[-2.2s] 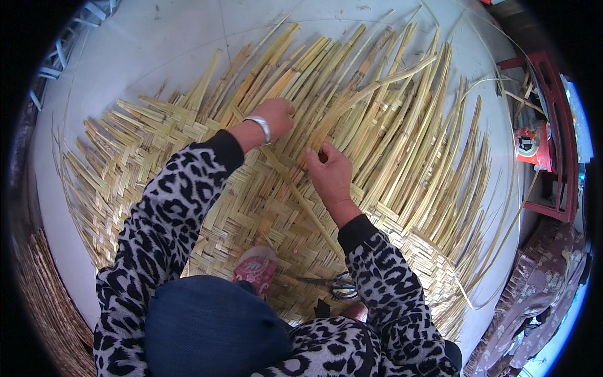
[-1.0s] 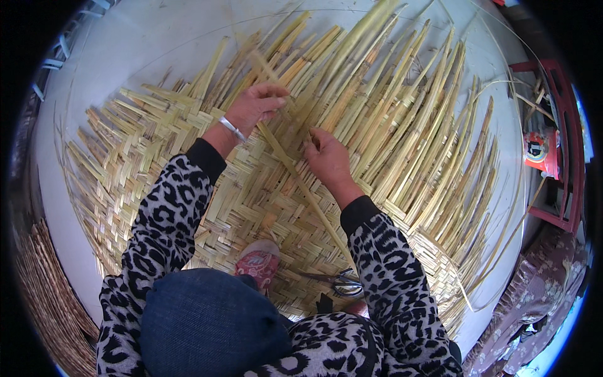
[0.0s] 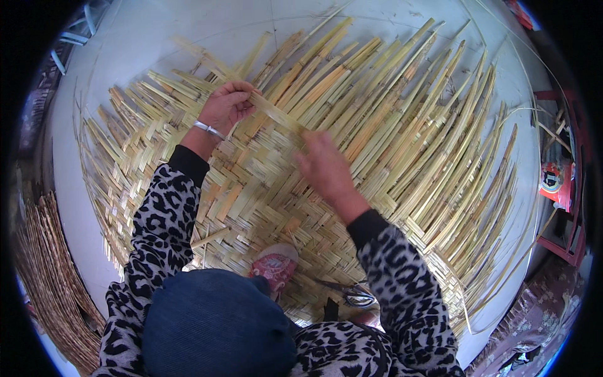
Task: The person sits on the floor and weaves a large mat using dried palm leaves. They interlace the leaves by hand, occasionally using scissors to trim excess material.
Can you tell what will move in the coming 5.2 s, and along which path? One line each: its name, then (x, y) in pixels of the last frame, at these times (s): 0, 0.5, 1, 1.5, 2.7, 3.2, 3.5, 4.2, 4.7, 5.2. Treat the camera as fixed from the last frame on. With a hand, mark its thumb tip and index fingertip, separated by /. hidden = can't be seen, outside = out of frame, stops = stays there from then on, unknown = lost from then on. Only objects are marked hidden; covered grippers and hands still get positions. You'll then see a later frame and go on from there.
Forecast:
flat dried leaf strip: (259, 102) (327, 90) (336, 92) (343, 102) (330, 100) (328, 97) (331, 94) (239, 92) (249, 64) (286, 53)
left hand: (244, 92)/(249, 87) (303, 86)/(308, 83) (328, 93)/(303, 85) (323, 102)/(310, 87) (295, 58)/(291, 66) (315, 56)/(311, 61) (302, 64)/(297, 62) (229, 79)/(234, 86) (245, 54)/(256, 68) (271, 85)/(253, 83)
right hand: (296, 158)/(304, 143) (310, 123)/(313, 126) (314, 130)/(316, 131) (314, 129)/(318, 133) (309, 127)/(315, 128) (310, 131)/(316, 133) (309, 131)/(315, 130) (297, 129)/(300, 122) (257, 96)/(267, 98) (266, 98)/(273, 101)

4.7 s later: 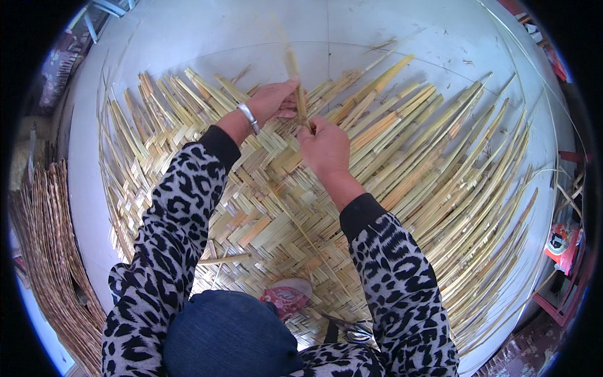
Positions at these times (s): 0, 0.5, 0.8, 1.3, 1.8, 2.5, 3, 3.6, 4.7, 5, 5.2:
flat dried leaf strip: (299, 90) (342, 88) (352, 97) (339, 92) (293, 94) (269, 91) (262, 93) hidden hidden hidden hidden
long yellow-green leaf strip: hidden hidden hidden hidden hidden hidden hidden hidden (455, 338) (456, 350) (456, 354)
left hand: (296, 77)/(304, 93) (318, 117)/(298, 109) (312, 123)/(299, 113) (306, 121)/(298, 112) (300, 125)/(303, 115) (290, 105)/(273, 91) (285, 112)/(277, 99) (285, 136)/(302, 119) (430, 305)/(437, 293) (442, 308)/(445, 297) (445, 310)/(441, 301)
right hand: (303, 129)/(312, 131) (313, 134)/(319, 137) (316, 133)/(320, 135) (313, 128)/(318, 131) (306, 136)/(306, 129) (309, 149)/(312, 131) (305, 170)/(305, 143) (415, 307)/(415, 294) (337, 335)/(338, 333) stops

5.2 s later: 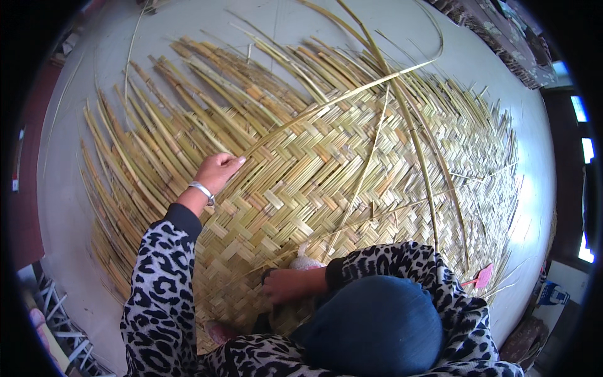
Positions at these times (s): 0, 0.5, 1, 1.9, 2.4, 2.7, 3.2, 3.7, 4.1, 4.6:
black-handled scissors: (269, 277) (358, 169) (375, 104) (359, 169) (322, 229) stops
long yellow-green leaf strip: (325, 105) (337, 82) (341, 75) (307, 88) (219, 99) (175, 149) (180, 143) (178, 142) (166, 123) (248, 99)
bunch of pale split leaf strips: hidden hidden hidden hidden hidden hidden hidden hidden (235, 109) (215, 103)
left hand: (243, 160)/(237, 165) (268, 136)/(261, 142) (272, 123)/(267, 131) (254, 151)/(245, 155) (222, 177)/(213, 180) (207, 174)/(208, 184) (213, 175)/(210, 185) (214, 175)/(211, 184) (214, 182)/(209, 189) (230, 123)/(227, 130)
right hand: (279, 301)/(279, 296) (339, 162)/(333, 144) (372, 94)/(360, 107) (348, 173)/(356, 166) (266, 150)/(261, 141) (237, 130)/(245, 123) (250, 141)/(257, 137) (257, 141)/(267, 137) (260, 133)/(261, 136) (259, 139)/(256, 135)

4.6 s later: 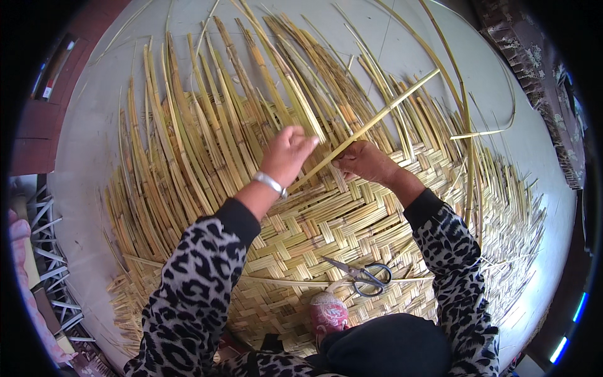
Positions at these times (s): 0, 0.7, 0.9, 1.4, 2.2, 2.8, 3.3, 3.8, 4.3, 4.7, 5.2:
bunch of pale split leaf strips: (303, 106) (308, 100) (302, 109) (312, 96) (290, 110) (300, 107) (304, 124) (306, 125) (305, 125) (294, 124) (293, 129)
left hand: (314, 137)/(306, 141) (325, 119)/(314, 123) (315, 121)/(302, 125) (321, 116)/(310, 118) (301, 120)/(294, 121) (312, 117)/(303, 123) (323, 140)/(317, 144) (332, 141)/(325, 145) (329, 142)/(327, 142) (319, 144)/(321, 144) (319, 145)/(320, 144)
right hand: (335, 164)/(331, 157) (337, 158)/(334, 153) (334, 157)/(330, 152) (337, 156)/(335, 153) (338, 164)/(337, 157) (336, 161)/(336, 155) (337, 160)/(343, 161) (336, 165)/(342, 165) (338, 162)/(334, 165) (331, 161)/(325, 160) (335, 171)/(329, 168)

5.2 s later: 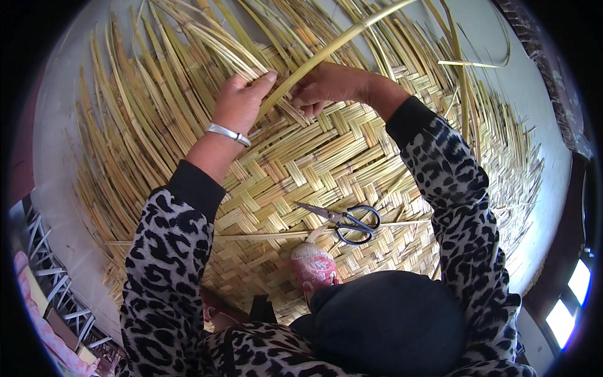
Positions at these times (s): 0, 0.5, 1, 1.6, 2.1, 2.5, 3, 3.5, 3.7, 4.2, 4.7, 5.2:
long yellow-green leaf strip: (328, 51) (328, 51) (328, 51) (328, 51) (328, 51) (328, 51) (328, 51) (328, 51) (328, 51) (328, 51) (304, 40) (170, 93)
bunch of pale split leaf strips: (240, 61) (250, 51) (248, 57) (241, 63) (241, 67) (232, 70) (270, 45) (275, 42) (270, 44) hidden hidden hidden
left hand: (272, 74)/(275, 73) (285, 68)/(281, 74) (276, 78)/(274, 80) (270, 80)/(263, 88) (273, 85)/(272, 82) (265, 83)/(263, 81) (286, 66)/(282, 68) (293, 65)/(289, 69) (289, 67)/(283, 72) (279, 80)/(260, 101) (257, 118)/(247, 118) (208, 107)/(212, 119)
right hand: (297, 101)/(291, 99) (299, 93)/(296, 92) (300, 101)/(297, 99) (296, 98)/(288, 94) (304, 96)/(297, 87) (307, 93)/(304, 89) (309, 91)/(305, 88) (295, 87)/(299, 87) (294, 95)/(297, 96) (295, 89)/(297, 86) (300, 93)/(295, 75) (261, 66)/(262, 65)

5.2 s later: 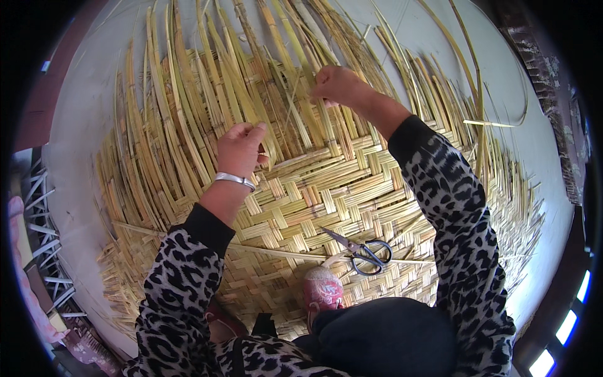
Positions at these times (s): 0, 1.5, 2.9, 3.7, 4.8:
long yellow-green leaf strip: (247, 99) (404, 118) (358, 67) (424, 115) (387, 73)
left hand: (262, 122)/(261, 133) (313, 140)/(309, 139) (348, 121)/(340, 118) (346, 123)/(341, 110) (386, 110)/(379, 116)
right hand: (314, 96)/(314, 95) (377, 121)/(372, 114) (358, 68)/(347, 77) (401, 120)/(397, 112) (385, 92)/(391, 91)

